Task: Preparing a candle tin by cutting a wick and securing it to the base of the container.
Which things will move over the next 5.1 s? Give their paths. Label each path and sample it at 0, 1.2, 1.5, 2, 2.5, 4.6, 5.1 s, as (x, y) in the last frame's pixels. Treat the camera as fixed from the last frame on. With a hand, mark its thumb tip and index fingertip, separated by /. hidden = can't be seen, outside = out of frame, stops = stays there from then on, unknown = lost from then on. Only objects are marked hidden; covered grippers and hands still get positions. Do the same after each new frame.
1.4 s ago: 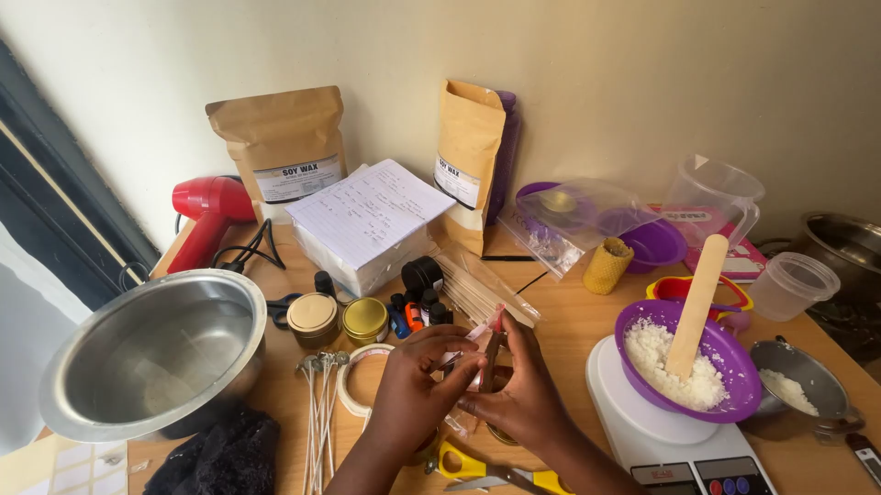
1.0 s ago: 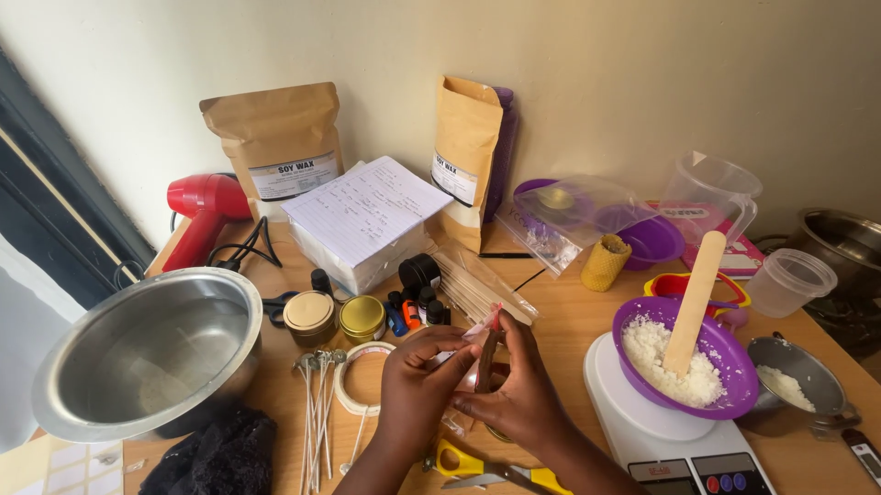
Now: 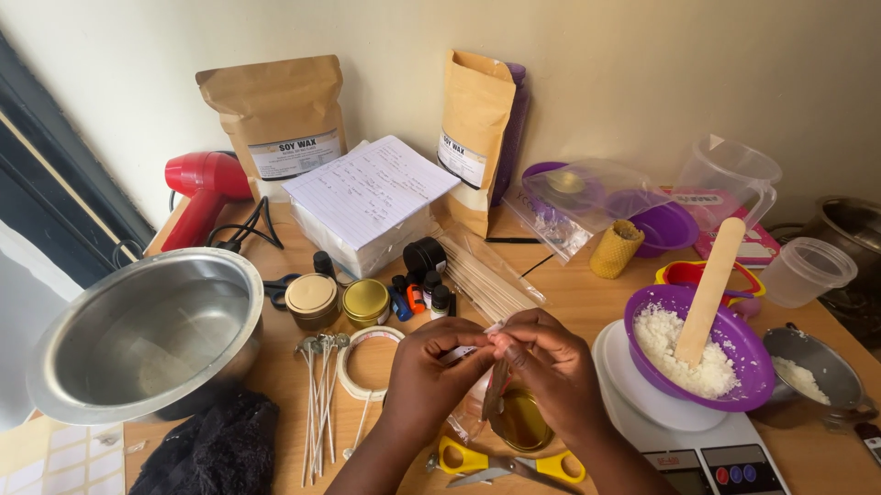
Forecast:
double-sided tape roll in plastic wrapper: (485, 385) (491, 377) (487, 389) (486, 379) (478, 376) (474, 366) (479, 363)
yellow-handled scissors: (507, 466) (507, 466) (507, 466) (507, 466) (509, 461) outside outside
left hand: (504, 350)/(500, 346) (518, 395)/(510, 343) (501, 357)/(509, 344) (483, 335)/(488, 334) (469, 322)/(473, 329) (469, 317)/(468, 312) (472, 317)/(473, 313)
right hand: (501, 344)/(492, 345) (517, 334)/(506, 337) (514, 340)/(503, 331) (555, 343)/(532, 309) (530, 475)/(519, 447) (257, 146)/(279, 99) unknown

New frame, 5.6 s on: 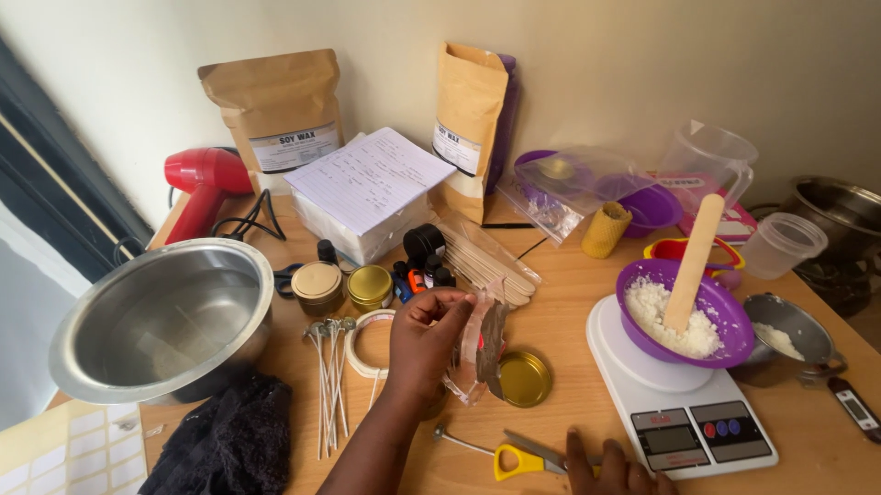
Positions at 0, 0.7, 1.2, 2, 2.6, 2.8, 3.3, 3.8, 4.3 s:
double-sided tape roll in plastic wrapper: (480, 344) (480, 344) (479, 341) (472, 335) (469, 333) (469, 332) stops
yellow-handled scissors: (551, 461) (555, 453) (544, 452) (549, 423) (592, 421) (587, 378) (520, 296) (524, 312) (529, 326)
left hand: (471, 298)/(470, 302) (469, 300)/(469, 302) (466, 299)/(467, 302) (461, 295)/(463, 298) (458, 294)/(463, 296) (458, 293)/(463, 296) (455, 293)/(459, 294) (453, 295)/(453, 294) (447, 295)/(448, 293)
right hand: (580, 440)/(576, 430) (534, 447)/(535, 429) (545, 432)/(542, 413) (538, 480)/(590, 424) (602, 457)/(606, 417) (599, 420)/(605, 389) (505, 335)/(519, 300) (535, 362)/(527, 299) (551, 368)/(535, 312)

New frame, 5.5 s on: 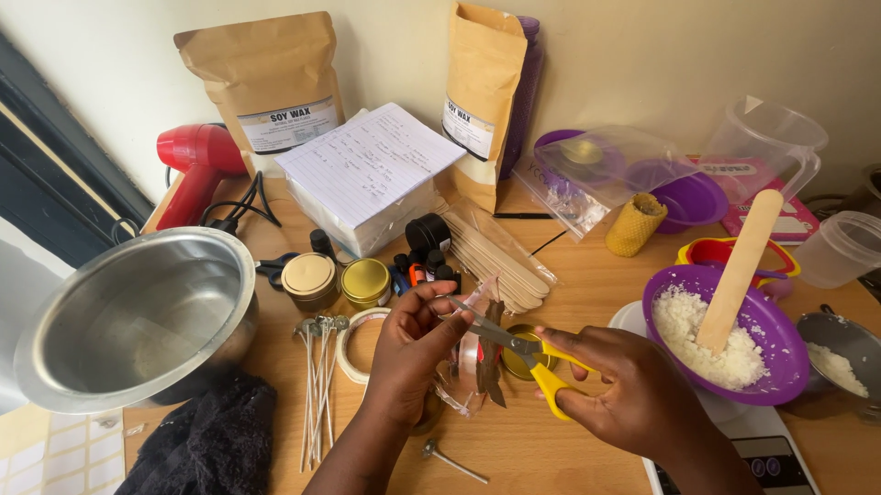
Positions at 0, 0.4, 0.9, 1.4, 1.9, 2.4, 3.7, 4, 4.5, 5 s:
double-sided tape roll in plastic wrapper: (476, 355) (474, 353) (473, 357) (473, 357) (474, 356) (474, 356) (469, 338) (467, 334) stops
yellow-handled scissors: (529, 352) (519, 348) (521, 353) (522, 352) (526, 353) (527, 353) (529, 367) (582, 323) (566, 397) (558, 414)
left hand: (467, 315)/(453, 288) (462, 313)/(450, 285) (462, 312)/(450, 285) (460, 312)/(451, 286) (462, 311)/(454, 289) (462, 311)/(456, 289) (450, 300)/(452, 299) (441, 291)/(441, 296) (451, 300)/(448, 302) (454, 304)/(457, 295)
right hand: (553, 391)/(535, 327) (547, 390)/(529, 326) (548, 393)/(533, 334) (549, 391)/(533, 334) (552, 389)/(535, 335) (552, 388)/(538, 336) (521, 429)/(541, 300) (539, 383)/(611, 287) (571, 412)/(581, 392) (576, 409)/(556, 384)

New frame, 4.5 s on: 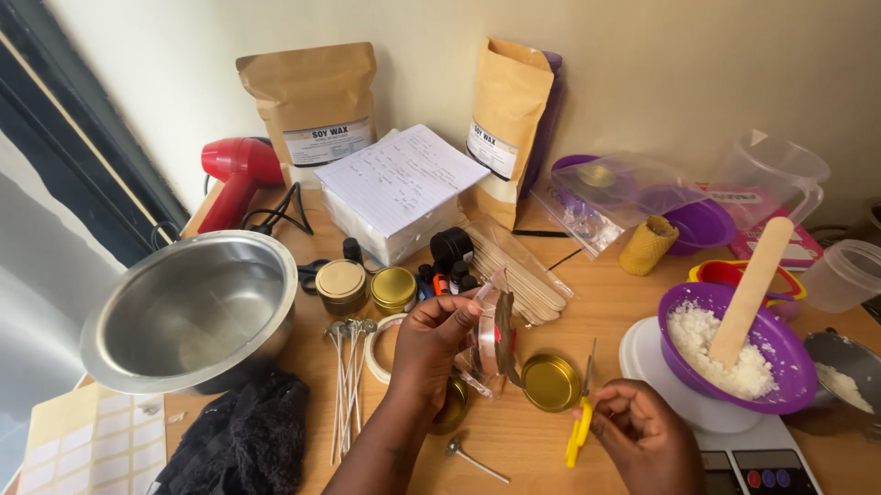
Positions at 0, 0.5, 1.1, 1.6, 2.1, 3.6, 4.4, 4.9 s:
double-sided tape roll in plastic wrapper: (493, 337) (496, 333) (496, 323) (498, 326) (506, 287) (576, 268) stops
short wick with metal tab: (478, 463) (478, 463) (478, 463) (478, 463) (478, 463) (496, 471) (495, 464) (489, 303)
small piece of clear tape: hidden hidden (505, 331) (533, 319) (635, 271) (557, 307) (558, 308) (561, 287)
left hand: (479, 306)/(476, 308) (481, 310)/(484, 302) (500, 328)/(483, 304) (494, 330)/(489, 310) (468, 288)/(459, 282) (474, 467)/(474, 458) (482, 464)/(476, 470) (485, 305)/(495, 303)
right hand: (587, 419)/(597, 400) (594, 414)/(574, 390) (519, 335)/(513, 337) (549, 331)/(541, 320) (641, 308)/(645, 284) (569, 315)/(565, 316) (572, 315)/(568, 314) (558, 330)/(564, 289)

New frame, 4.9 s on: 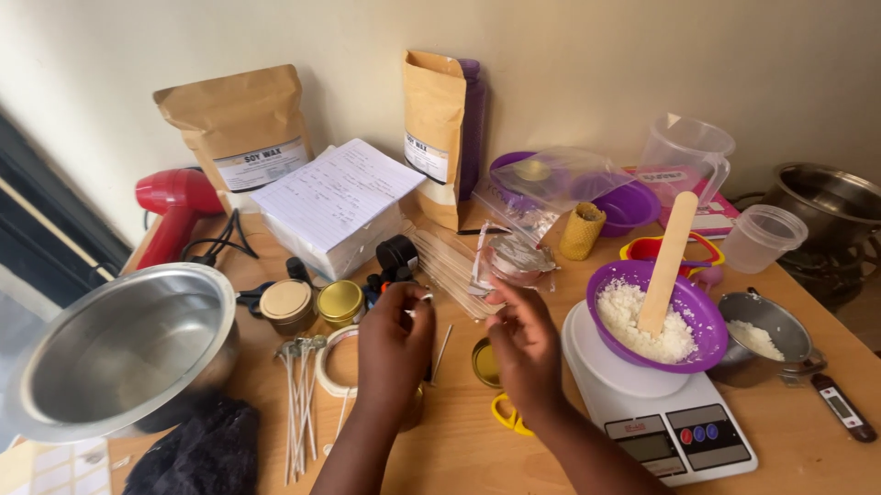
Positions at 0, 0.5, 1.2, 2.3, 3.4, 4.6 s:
short wick with metal tab: (417, 302) (422, 303) (420, 309) (424, 316) (455, 399) (455, 399)
small piece of clear tape: (490, 279) (432, 303) (431, 308) (436, 314) (466, 310) (451, 315)
left hand: (419, 305)/(429, 302) (420, 305)/(430, 304) (423, 310)/(432, 302) (430, 313)/(439, 311) (439, 317)/(448, 306) (441, 317)/(444, 318)
right hand: (492, 321)/(493, 281) (468, 343)/(439, 304) (463, 347)/(435, 310) (464, 345)/(438, 315) (494, 323)/(483, 317) (482, 326)/(459, 311)

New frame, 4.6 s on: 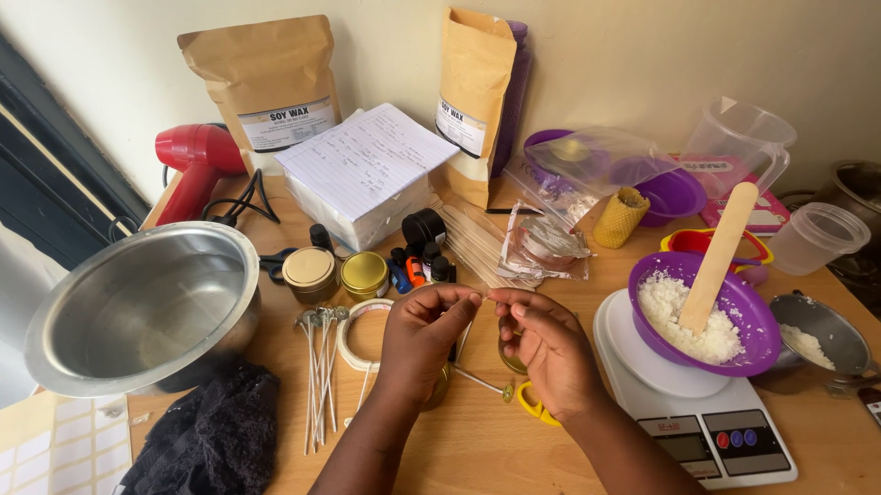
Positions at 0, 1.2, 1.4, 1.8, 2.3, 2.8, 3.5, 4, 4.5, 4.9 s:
open gold candle tin: (434, 388) (434, 388) (434, 388) (434, 388) (422, 377) (450, 319) (480, 331) (488, 331) stops
small piece of clear tape: (486, 296) (483, 309) (485, 308) (498, 296) (505, 290) (502, 300) (479, 313) hidden hidden hidden
left hand: (477, 297)/(479, 298) (475, 305)/(469, 332) (477, 302)/(469, 336) (468, 299)/(468, 307) (417, 412)/(423, 351) (456, 355)/(452, 286) (485, 356)/(482, 291) (499, 352)/(494, 293) (494, 370)/(496, 301) (493, 368)/(495, 302)
right hand: (518, 310)/(493, 292) (485, 320)/(490, 300) (490, 318)/(493, 301) (493, 318)/(500, 294) (495, 317)/(507, 288) (494, 324)/(506, 292) (501, 340)/(480, 311) (498, 344)/(483, 314) (520, 343)/(487, 324) (516, 342)/(486, 331)

